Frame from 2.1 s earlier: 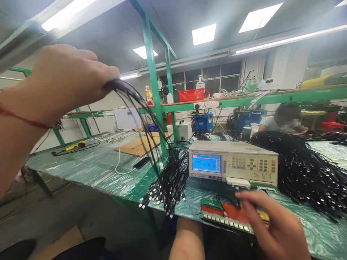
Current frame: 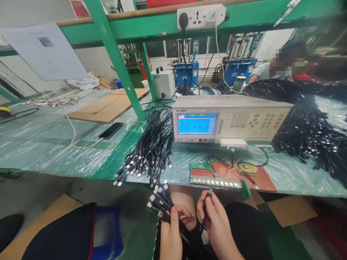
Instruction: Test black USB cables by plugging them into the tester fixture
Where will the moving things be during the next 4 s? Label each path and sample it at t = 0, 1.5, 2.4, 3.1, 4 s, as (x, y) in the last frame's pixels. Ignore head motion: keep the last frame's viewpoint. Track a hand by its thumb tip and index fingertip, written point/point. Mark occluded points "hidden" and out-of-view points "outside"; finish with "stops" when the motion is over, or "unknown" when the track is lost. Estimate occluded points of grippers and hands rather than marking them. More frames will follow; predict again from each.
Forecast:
bundle of black USB cables: (167, 207) (182, 208) (181, 213) (169, 216) (188, 218)
black USB cable: (207, 201) (194, 193) stops
black USB cable: hidden (190, 196) (197, 193) (199, 191) (199, 191)
left hand: (178, 207)/(183, 216) (194, 212)/(193, 205) (189, 220)/(197, 226) (182, 215)/(189, 218) unknown
right hand: (204, 199)/(198, 202) (190, 204)/(196, 216) (200, 189)/(199, 203) (207, 197)/(206, 208) (196, 209)/(203, 220)

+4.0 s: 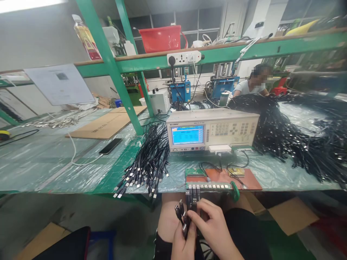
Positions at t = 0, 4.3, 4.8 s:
bundle of black USB cables: (185, 220) (200, 224) (196, 221)
right hand: (191, 210)/(199, 221) (199, 209)/(200, 211) (212, 194)/(210, 203)

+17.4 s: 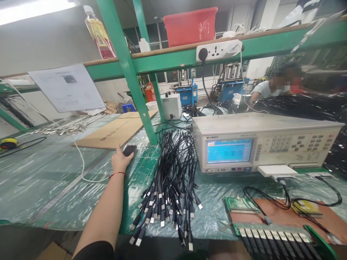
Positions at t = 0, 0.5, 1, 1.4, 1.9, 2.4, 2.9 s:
bundle of black USB cables: (277, 249) (280, 259) outside outside (256, 242) (265, 256) (261, 255)

